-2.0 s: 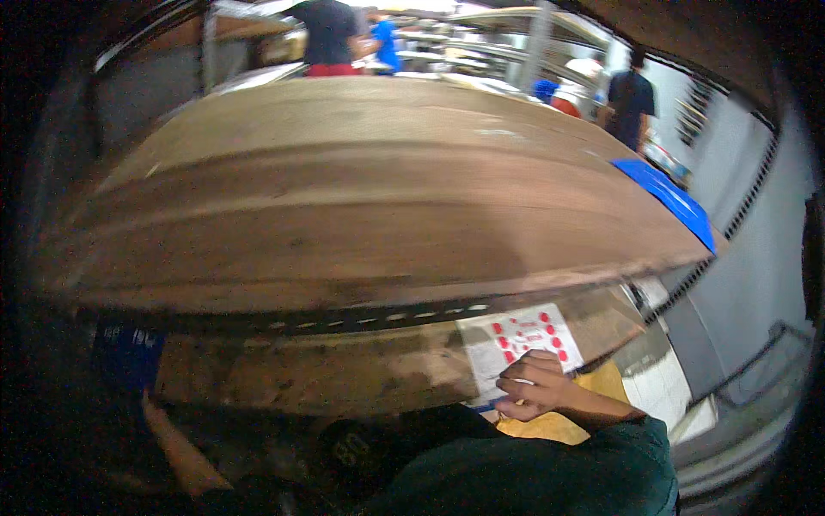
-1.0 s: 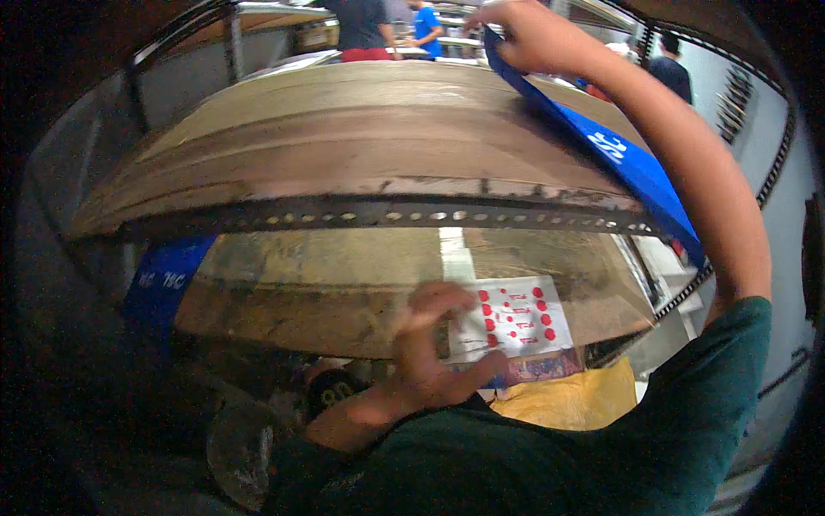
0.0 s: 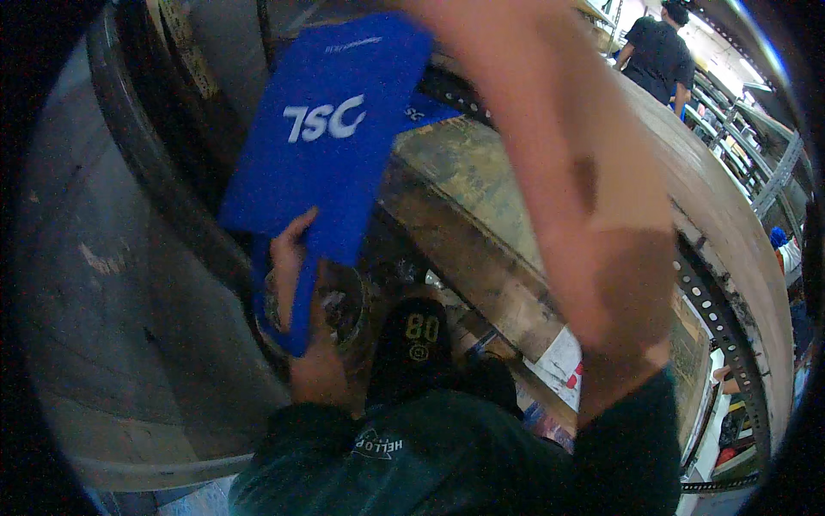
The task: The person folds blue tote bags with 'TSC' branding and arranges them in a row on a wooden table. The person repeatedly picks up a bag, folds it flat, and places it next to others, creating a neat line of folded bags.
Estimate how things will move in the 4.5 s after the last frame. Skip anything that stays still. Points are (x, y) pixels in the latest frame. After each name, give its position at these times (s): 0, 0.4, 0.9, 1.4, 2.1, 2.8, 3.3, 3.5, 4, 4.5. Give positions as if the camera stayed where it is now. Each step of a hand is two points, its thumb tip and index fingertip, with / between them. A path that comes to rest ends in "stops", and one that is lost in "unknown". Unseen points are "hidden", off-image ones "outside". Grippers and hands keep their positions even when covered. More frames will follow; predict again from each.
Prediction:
blue tote bag with white logo: (324, 129) (341, 198) (421, 159) (431, 136) (453, 138) (431, 132) (441, 137) (436, 129) stops
blue tote bag with white logo: hidden hidden hidden hidden hidden hidden hidden (785, 349) (785, 349) (787, 297)
left hand: (311, 214)/(310, 207) (325, 262)/(326, 256) (399, 197)/(396, 197) (410, 165)/(410, 161) (417, 133)/(422, 112) (399, 145)/(368, 130) (432, 173)/(412, 154) (440, 179)/(425, 162) (513, 208)/(495, 187) (602, 382)/(616, 365)
right hand: outside (433, 231)/(416, 240) (461, 193)/(469, 184) (473, 151)/(483, 145) (477, 171)/(481, 164) (463, 161)/(472, 159) (470, 167)/(476, 165) (438, 209)/(442, 200) unknown

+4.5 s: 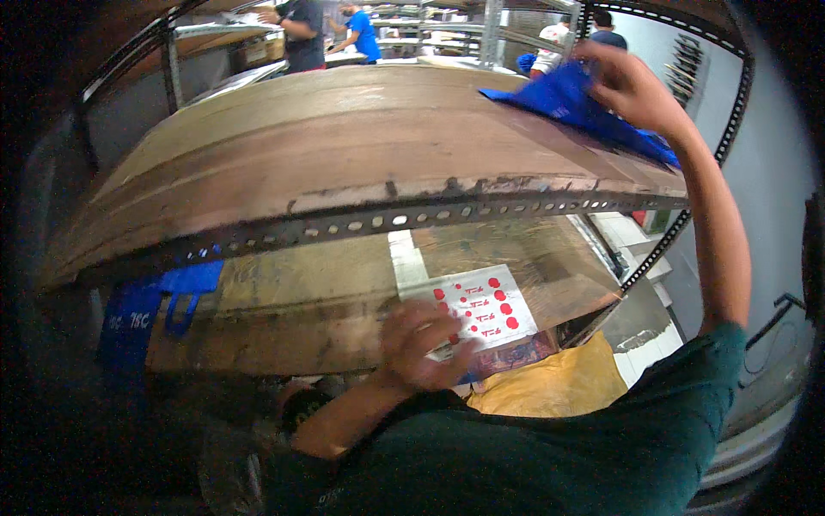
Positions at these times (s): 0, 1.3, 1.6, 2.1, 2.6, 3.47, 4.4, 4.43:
blue tote bag with white logo: (577, 107) (135, 352) (156, 381) (172, 407) (173, 314) (183, 317) (168, 324) (168, 324)
left hand: (465, 336)/(459, 321) (140, 449)/(118, 409) (167, 462)/(136, 426) (169, 464)/(153, 447) (145, 356)/(128, 339) (151, 347)/(147, 344) (182, 307)/(167, 303) (183, 304)/(168, 300)
right hand: (598, 82)/(580, 56) (249, 340)/(235, 356) (211, 332)/(197, 344) (223, 400)/(204, 368) (212, 329)/(212, 302) (216, 315)/(217, 309) (377, 385)/(365, 374) (423, 358)/(409, 348)

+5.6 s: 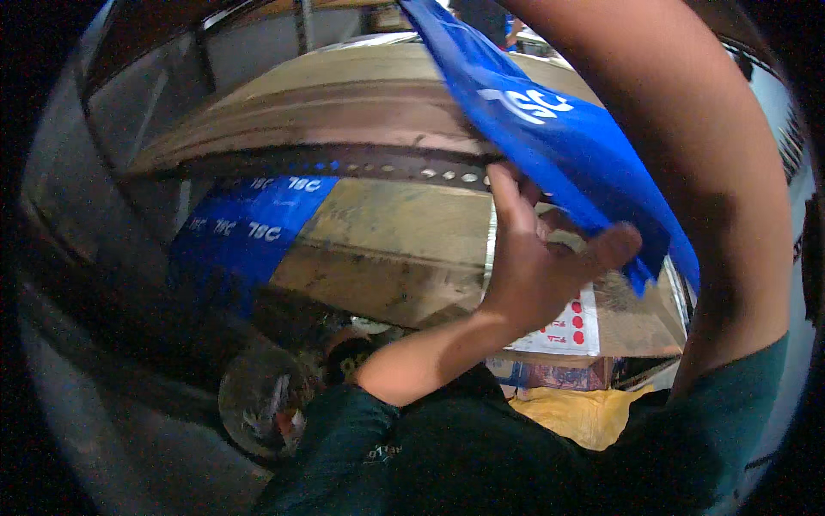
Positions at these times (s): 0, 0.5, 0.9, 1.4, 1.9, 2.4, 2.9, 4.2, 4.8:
blue tote bag with white logo: (541, 129) (264, 174) (230, 315) (337, 291) (358, 179) (359, 192) (357, 189) (334, 202) (334, 202)
left hand: (618, 229)/(543, 156) (220, 308)/(194, 264) (219, 421)/(192, 371) (303, 341)/(292, 305) (277, 208)/(252, 197) (281, 246)/(260, 232) (276, 255)/(256, 239) (319, 245)/(295, 225) (384, 272)/(356, 251)
right hand: outside (283, 87)/(262, 47) (338, 320)/(328, 290) (415, 310)/(407, 272) (384, 206)/(390, 188) (369, 200)/(377, 188) (357, 195)/(369, 186) (765, 227)/(772, 191) (763, 251)/(760, 235)

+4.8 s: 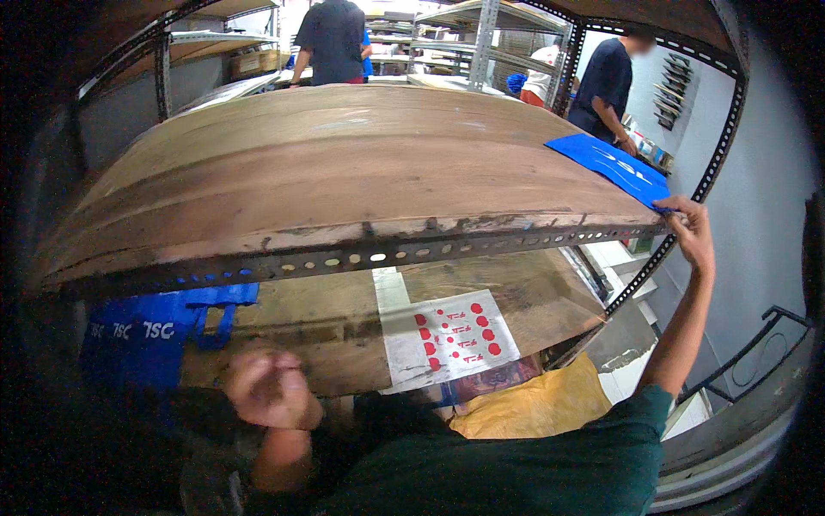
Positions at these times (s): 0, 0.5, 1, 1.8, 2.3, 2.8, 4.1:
blue tote bag with white logo: (616, 166) (502, 151) (147, 319) (202, 431) (203, 329) (200, 337) (208, 334)
left hand: (286, 367)/(252, 356) (438, 309)/(322, 197) (97, 394)/(74, 364) (176, 447)/(160, 419) (124, 368)/(119, 371) (226, 377)/(199, 363) (251, 380)/(239, 373)
right hand: (665, 218)/(659, 204) (355, 18)/(353, 8) unknown

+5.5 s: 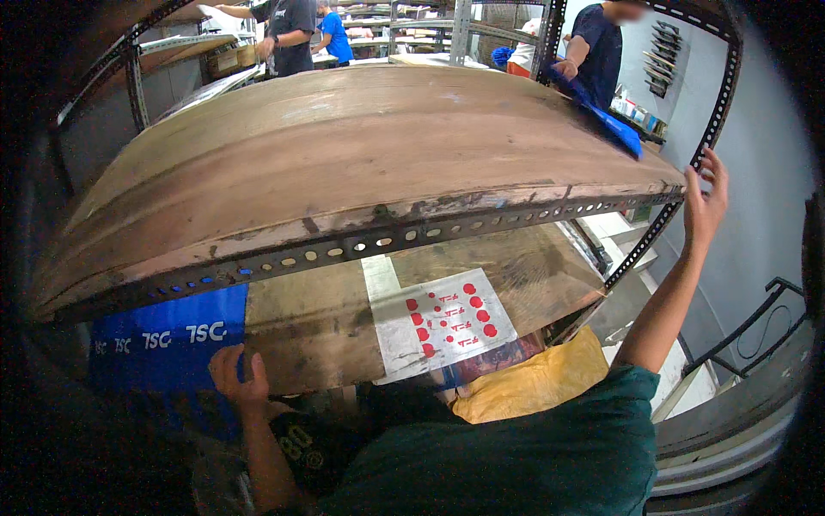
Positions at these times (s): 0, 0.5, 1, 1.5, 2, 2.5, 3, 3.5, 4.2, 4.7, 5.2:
blue tote bag with white logo: (603, 119) (603, 119) (456, 164) (63, 391) (119, 502) (247, 429) (238, 284) (264, 267) (266, 262) (267, 261) (271, 275)
left hand: (251, 355)/(238, 346) (262, 360)/(251, 353) (416, 377)/(314, 318) (112, 383)/(64, 364) unknown
right hand: (690, 164)/(701, 150) (645, 195)/(646, 163) (292, 87)/(254, 65) unknown

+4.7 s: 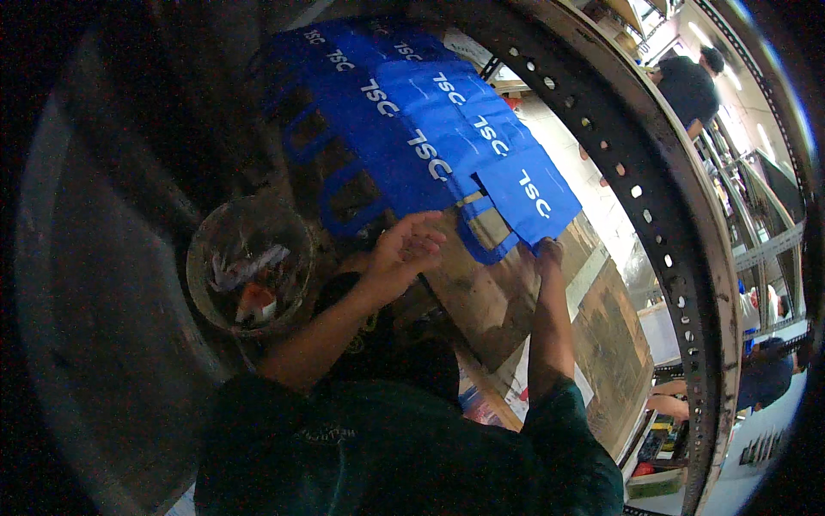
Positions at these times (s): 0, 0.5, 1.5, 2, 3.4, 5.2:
blue tote bag with white logo: (531, 196) (543, 219) stops
blue tote bag with white logo: hidden (745, 459) (745, 459) (745, 459) (611, 395) (483, 229)
left hand: (438, 260)/(438, 217) (507, 196)/(516, 132) (608, 168)/(647, 109) (575, 124)/(630, 79) (485, 422)/(490, 270) (485, 463)/(491, 453)
right hand: (540, 239)/(550, 234) (542, 297)/(554, 284) (548, 431)/(564, 417) (695, 515)/(709, 494) outside (474, 288)/(477, 274)

